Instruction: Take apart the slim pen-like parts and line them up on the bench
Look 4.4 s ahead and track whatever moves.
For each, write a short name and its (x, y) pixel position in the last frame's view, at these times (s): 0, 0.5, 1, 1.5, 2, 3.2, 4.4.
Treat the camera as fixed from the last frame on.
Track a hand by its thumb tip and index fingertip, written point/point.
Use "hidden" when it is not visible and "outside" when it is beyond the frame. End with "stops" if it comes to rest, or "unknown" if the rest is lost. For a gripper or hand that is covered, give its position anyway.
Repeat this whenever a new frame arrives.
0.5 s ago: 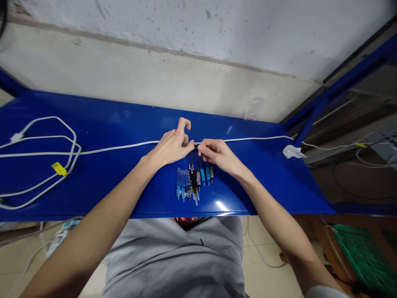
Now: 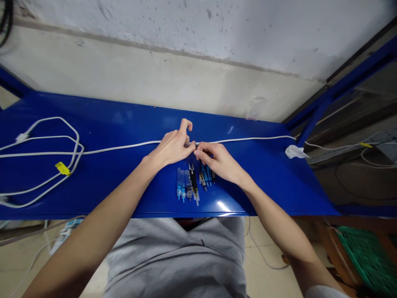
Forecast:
black pen refill: (200, 164) (192, 178) hidden hidden hidden hidden hidden
clear pen barrel: hidden hidden (185, 148) (187, 149) (198, 149) (191, 143) (188, 143)
left hand: (192, 143)/(194, 129) (191, 143)/(198, 134) (171, 159)/(166, 163) (185, 158)/(178, 165) (205, 157)/(206, 157) (189, 140)/(187, 148) (192, 139)/(189, 148)
right hand: (194, 152)/(200, 162) (190, 170)/(194, 170) (200, 150)/(202, 155) (201, 152)/(199, 149) (204, 148)/(201, 148) (201, 141)/(200, 144) (195, 141)/(195, 145)

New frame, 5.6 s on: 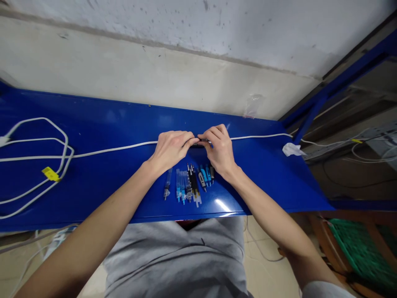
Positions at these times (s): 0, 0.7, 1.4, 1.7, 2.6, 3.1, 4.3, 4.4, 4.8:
gray pen grip section: (203, 141) (209, 142) (216, 143) (203, 163) (200, 167) (200, 169) (213, 174) stops
black pen refill: hidden (189, 138) (190, 134) (191, 134) (191, 134) (191, 134) (196, 160) (196, 164) (192, 172)
left hand: (197, 138)/(191, 144) (190, 139)/(189, 139) (181, 133)/(184, 137) (182, 134)/(184, 138) (182, 134)/(185, 137) (182, 133)/(184, 137) (184, 135)/(180, 122) (185, 136)/(183, 122) (169, 149)/(169, 146)
right hand: (199, 138)/(197, 143) (195, 142)/(191, 143) (204, 139)/(206, 147) (186, 167)/(191, 173) (186, 175)/(186, 177) (186, 178)/(185, 178) (193, 148)/(196, 155) (189, 153)/(190, 156) (187, 163)/(189, 164)

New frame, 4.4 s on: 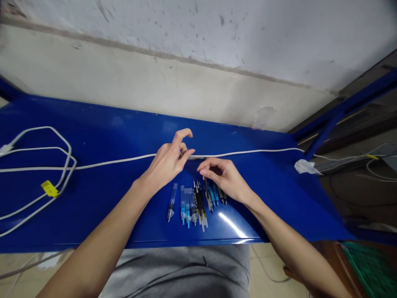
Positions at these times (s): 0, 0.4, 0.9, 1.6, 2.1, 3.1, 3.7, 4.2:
clear pen barrel: (197, 157) (197, 157) (196, 158) (202, 159) (204, 158) (201, 159) (205, 159) (200, 159)
black pen refill: (204, 184) (199, 190) hidden hidden hidden hidden hidden hidden
left hand: (193, 152)/(192, 137) (176, 164)/(176, 161) (191, 170)/(179, 178) (204, 151)/(203, 161) (204, 157)/(210, 165) (195, 160)/(210, 152) (205, 157)/(202, 170) (197, 161)/(210, 156)
right hand: (197, 171)/(197, 173) (194, 181)/(196, 182) (209, 160)/(208, 158) stops

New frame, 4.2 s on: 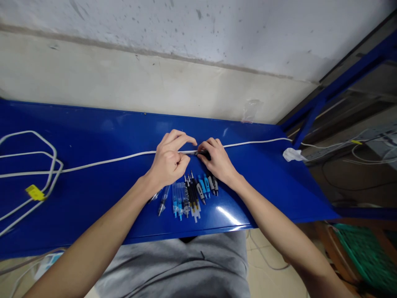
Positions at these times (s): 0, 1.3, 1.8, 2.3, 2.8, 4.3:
clear pen barrel: (189, 152) (185, 139) (186, 143) hidden hidden hidden
gray pen grip section: (203, 153) (197, 141) (197, 145) (192, 148) (193, 148) (203, 163)
left hand: (184, 154)/(197, 149) (182, 139)/(187, 122) (181, 142)/(183, 148) (179, 145)/(184, 150) (183, 147)/(185, 151) (168, 135)/(171, 142)
right hand: (200, 154)/(197, 153) (197, 136)/(192, 138) (196, 142)/(191, 141) (189, 146)/(187, 144) (193, 146)/(189, 148) (190, 155)/(194, 163)

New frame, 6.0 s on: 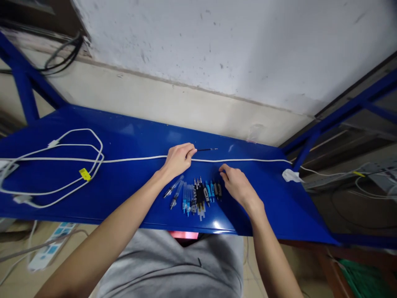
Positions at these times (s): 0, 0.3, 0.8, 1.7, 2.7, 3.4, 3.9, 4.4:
gray pen grip section: (224, 175) (226, 189) stops
black pen refill: (205, 150) (206, 151) (214, 164) hidden hidden hidden hidden hidden
left hand: (194, 149)/(192, 156) (197, 151)/(195, 159) (192, 145)/(195, 137) (171, 166)/(161, 170) (180, 142)/(172, 156) (181, 146)/(173, 159) unknown
right hand: (224, 172)/(219, 172) (213, 161)/(213, 155) (221, 150)/(221, 151) (223, 147)/(221, 151) (221, 158)/(221, 161) (239, 158)/(224, 158) (266, 174)/(239, 156) (225, 167)/(222, 170)

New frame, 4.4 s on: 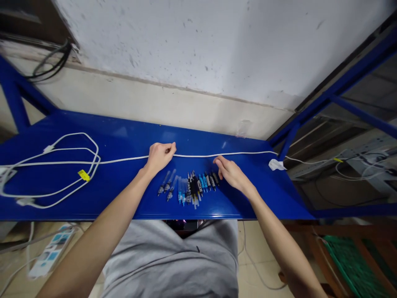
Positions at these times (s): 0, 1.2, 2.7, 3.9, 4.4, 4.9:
clear pen barrel: (168, 151) (169, 151) (189, 160) (177, 142) (186, 151) (187, 152)
black pen refill: hidden hidden hidden hidden (210, 158) (206, 149)
left hand: (175, 145)/(168, 156) (179, 148)/(177, 141) (198, 153)/(199, 156) (184, 139)/(182, 141) (192, 149)/(195, 149) (195, 152)/(197, 150)
right hand: (215, 160)/(213, 164) (210, 150)/(214, 146) (208, 144)/(192, 147) (191, 169)/(196, 175) (215, 143)/(213, 150) (219, 141)/(217, 145)

